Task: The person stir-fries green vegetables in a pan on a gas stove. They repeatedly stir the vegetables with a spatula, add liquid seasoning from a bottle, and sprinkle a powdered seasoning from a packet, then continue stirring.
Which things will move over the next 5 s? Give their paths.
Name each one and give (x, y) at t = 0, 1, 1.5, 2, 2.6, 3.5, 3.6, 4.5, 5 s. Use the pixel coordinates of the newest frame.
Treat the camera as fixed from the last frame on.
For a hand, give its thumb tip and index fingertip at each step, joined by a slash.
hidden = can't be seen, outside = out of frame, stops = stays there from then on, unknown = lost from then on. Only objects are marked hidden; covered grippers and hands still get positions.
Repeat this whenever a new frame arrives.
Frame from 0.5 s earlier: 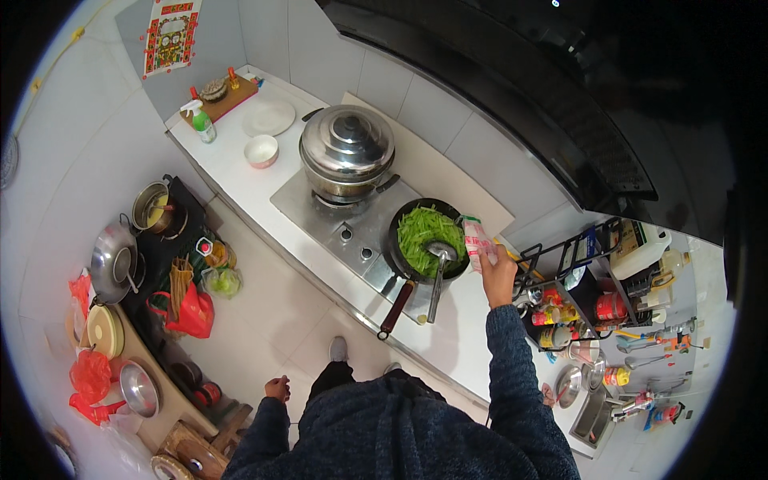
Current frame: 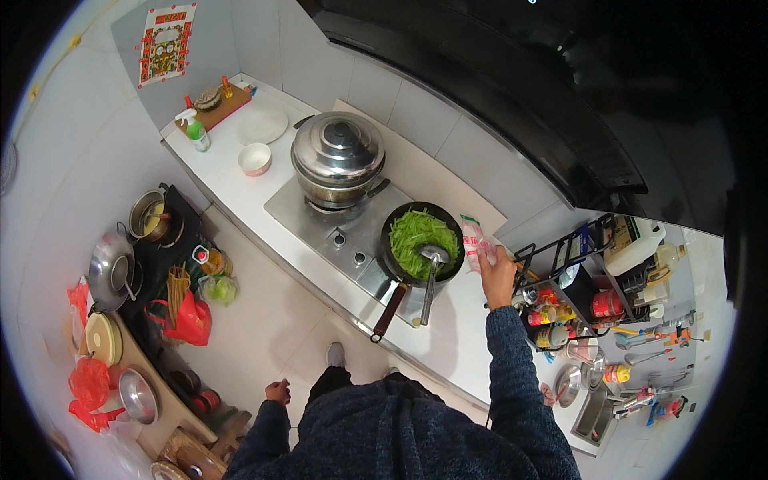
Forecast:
pink and white seasoning packet: (476, 244) (591, 316) (597, 305) stops
metal spatula: (431, 278) (431, 278) (431, 278) (431, 278) (434, 274) (433, 279) (429, 270) (426, 259) (444, 255)
left hand: (285, 378)/(289, 384) (298, 348)/(298, 354) (319, 379)/(315, 380) (307, 371)/(308, 372) (269, 358)/(272, 367) (391, 298)/(397, 312) (395, 299)/(402, 315) (387, 302)/(397, 318) (388, 303)/(398, 318)
right hand: (480, 253)/(491, 255) (582, 316)/(581, 308) (582, 314)/(593, 316) (496, 329)/(496, 321) (426, 303)/(441, 289) (444, 306)/(446, 285) (438, 299)/(440, 279) (426, 280)/(433, 257) (444, 287)/(451, 268)

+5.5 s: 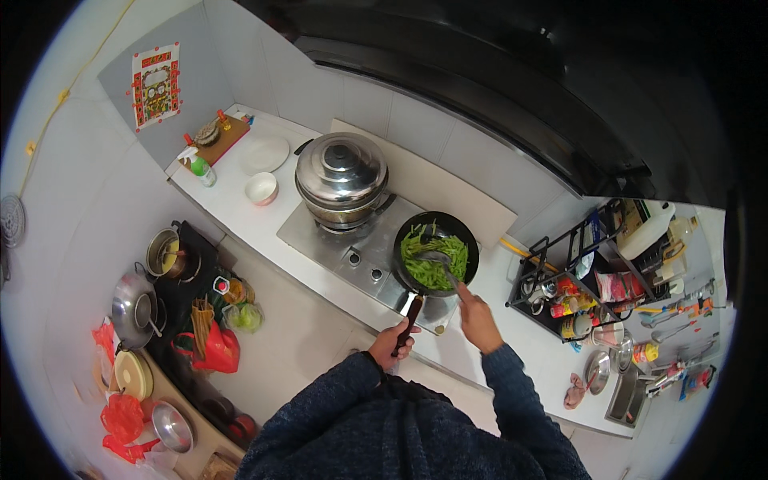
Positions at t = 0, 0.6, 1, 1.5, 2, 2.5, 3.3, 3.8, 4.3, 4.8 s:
metal spatula: (448, 271) (444, 242) (460, 278) (445, 275) (460, 249) (460, 293) (447, 290) (465, 274) (471, 291) (457, 295)
right hand: (461, 305)/(461, 283) (446, 264)/(449, 249) (482, 311)/(474, 286) (457, 308)/(457, 283) (457, 283)/(462, 264) (474, 317)/(471, 295) (461, 311)/(463, 297) (468, 298)/(479, 280) (475, 330)/(481, 310) (467, 326)/(468, 307)

